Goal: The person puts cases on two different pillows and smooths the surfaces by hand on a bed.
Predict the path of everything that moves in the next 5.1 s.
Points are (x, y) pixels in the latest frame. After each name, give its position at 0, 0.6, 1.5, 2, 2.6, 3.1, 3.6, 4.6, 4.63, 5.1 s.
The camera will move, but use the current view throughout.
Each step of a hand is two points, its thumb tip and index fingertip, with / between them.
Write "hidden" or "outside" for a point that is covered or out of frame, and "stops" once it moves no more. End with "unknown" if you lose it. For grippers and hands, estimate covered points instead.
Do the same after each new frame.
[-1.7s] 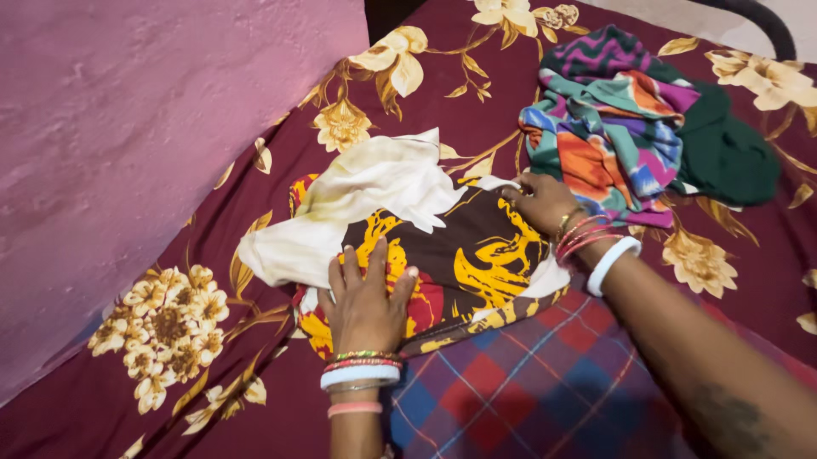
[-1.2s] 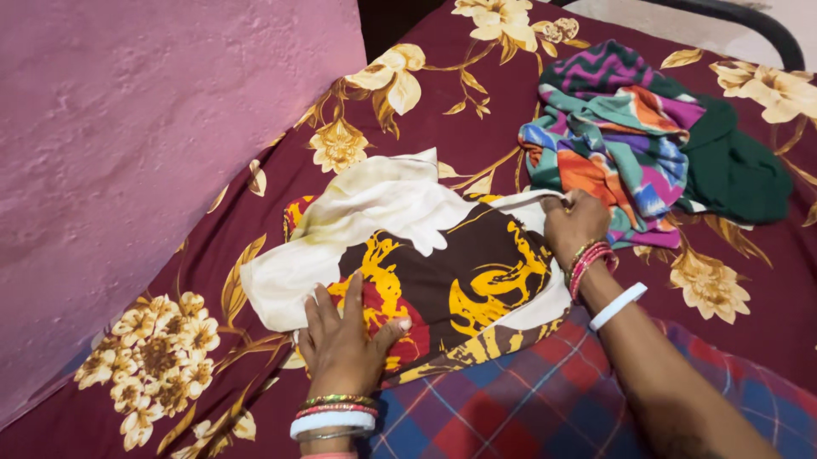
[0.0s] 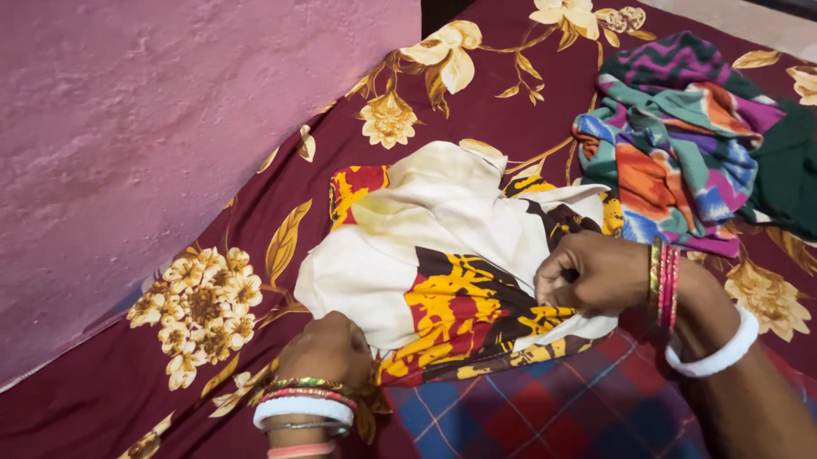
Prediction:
white, brown, yellow and red patterned pillowcase: (444, 261) (453, 259) (459, 244) (453, 245) (467, 248) (501, 202) (448, 129) (344, 166) (339, 166) (324, 180)
red and blue plaid pillow: (555, 408) (555, 408) (555, 408) (555, 408) (566, 395) (640, 387) (709, 347) (587, 372) (584, 373) (437, 381)
left hand: (361, 360)/(357, 354) (357, 302)/(345, 279) (400, 266)/(356, 248) (410, 277)/(356, 221) (447, 329)/(414, 237) (441, 295)/(395, 223) (434, 224)/(378, 161) (305, 295)/(275, 297) (300, 302)/(271, 297) (266, 326)/(259, 299)
right hand: (551, 307)/(559, 312) (488, 299)/(494, 297) (549, 203)/(550, 198) (558, 207)/(568, 189) (561, 231)/(557, 204) (596, 195)/(641, 91) (541, 157)/(504, 60) (451, 351)/(406, 256) (438, 357)/(396, 262) (403, 381)/(375, 322)

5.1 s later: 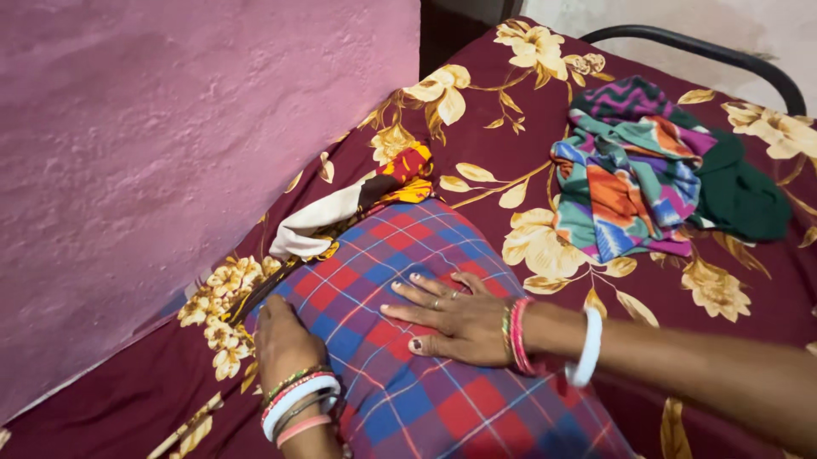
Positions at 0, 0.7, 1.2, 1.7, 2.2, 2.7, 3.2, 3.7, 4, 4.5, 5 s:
white, brown, yellow and red patterned pillowcase: (342, 207) (343, 206) (355, 193) (361, 202) (362, 198) (354, 206) (358, 228) (374, 233) (383, 228) (393, 218) (388, 216)
red and blue plaid pillow: (440, 363) (448, 363) (489, 321) (492, 332) (498, 335) (514, 332) stops
left hand: (293, 332)/(286, 309) (299, 294)/(233, 322) (347, 279)/(299, 289) (309, 279)/(275, 273) (318, 278)/(326, 288) (312, 271)/(303, 285) (363, 356)/(357, 340) (367, 304)/(370, 302) (395, 307)/(391, 302) (467, 263)/(426, 214) (462, 253)/(415, 213)
right hand: (414, 357)/(388, 318) (452, 239)/(461, 216) (483, 212)/(487, 178) (410, 261)/(402, 227) (404, 256)/(398, 220) (407, 256)/(403, 222) (416, 241)/(417, 216) (474, 234)/(475, 231) (486, 250)/(487, 236) (507, 201)/(499, 171) (504, 194)/(502, 190)

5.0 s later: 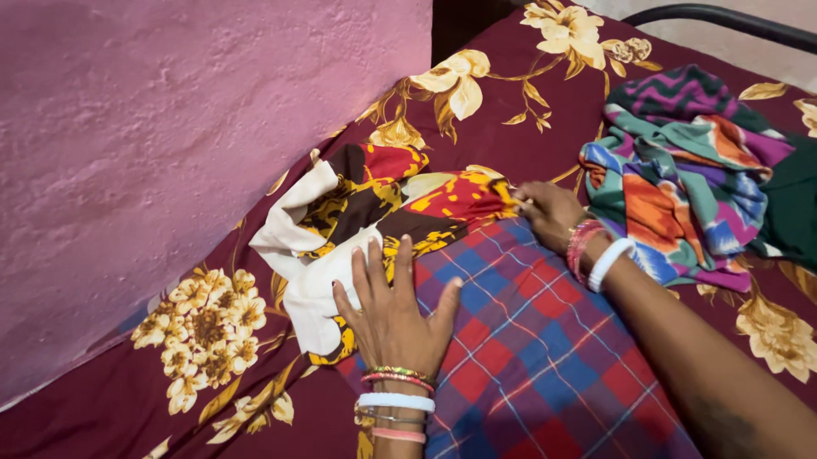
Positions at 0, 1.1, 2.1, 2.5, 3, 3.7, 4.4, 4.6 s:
white, brown, yellow and red patterned pillowcase: (377, 229) (389, 228) (348, 241) (375, 252) (382, 250) (417, 256) (423, 238) (424, 235)
red and blue plaid pillow: (530, 347) (530, 347) (545, 355) (575, 351) (562, 393) stops
left hand: (461, 290)/(404, 237) (365, 330)/(344, 265) (315, 297)/(290, 271) (415, 347)/(429, 352) (396, 336)/(390, 280) (423, 337)/(417, 334) (499, 333)/(467, 244) (485, 332)/(461, 255)
right hand: (521, 205)/(519, 200) (530, 246)/(520, 257) (415, 374)/(386, 291) (429, 357)/(420, 320) (481, 259)/(464, 203) (573, 320)/(570, 303) (543, 225)/(533, 217) (579, 253)/(564, 239)

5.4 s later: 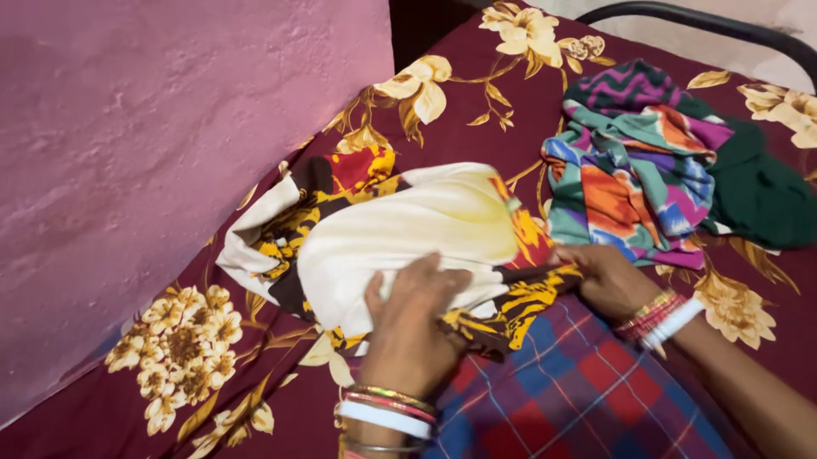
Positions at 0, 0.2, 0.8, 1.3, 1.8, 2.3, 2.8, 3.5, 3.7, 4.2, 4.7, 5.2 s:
white, brown, yellow and red patterned pillowcase: (402, 245) (410, 249) (404, 262) (388, 257) (375, 252) (383, 258) (390, 262) (379, 264) (378, 256) (370, 273) (377, 271) (382, 274)
red and blue plaid pillow: (543, 382) (543, 382) (543, 382) (543, 382) (548, 441) (555, 442) (565, 434) (576, 434) (599, 445) outside (570, 456) (558, 432)
left hand: (461, 338)/(467, 275) (450, 345)/(433, 260) (397, 319)/(331, 264) (369, 348)/(324, 282) (386, 333)/(337, 278) (386, 320)/(336, 280) (392, 308)/(361, 292) (372, 307)/(363, 304) (378, 305)/(367, 303) (477, 350)/(466, 359) (386, 369)/(367, 357) (398, 360)/(399, 358)
right hand: (560, 274)/(554, 272) (584, 297)/(569, 293) (474, 326)/(471, 249) (469, 286)/(472, 249) (400, 342)/(398, 261) (450, 308)/(436, 298) (508, 334)/(500, 339) (400, 443)/(386, 370) (449, 390)/(440, 345) (505, 276)/(492, 244) (451, 331)/(421, 288) (487, 417)/(482, 404)

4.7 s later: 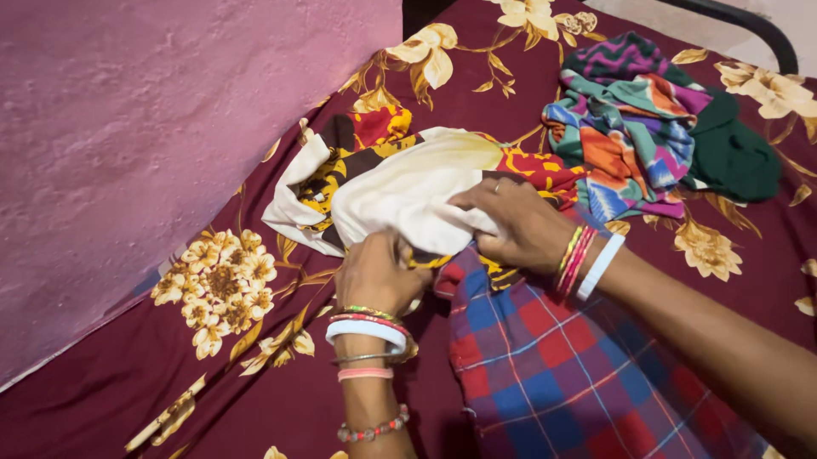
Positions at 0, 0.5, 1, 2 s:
red and blue plaid pillow: (568, 354) (556, 340) stops
left hand: (420, 276)/(402, 268) (434, 265)/(433, 265) (498, 230)/(470, 190) (455, 219)/(456, 210)
right hand: (478, 243)/(454, 205) (508, 311)/(501, 305) (558, 199)/(540, 187) (523, 211)/(501, 198)

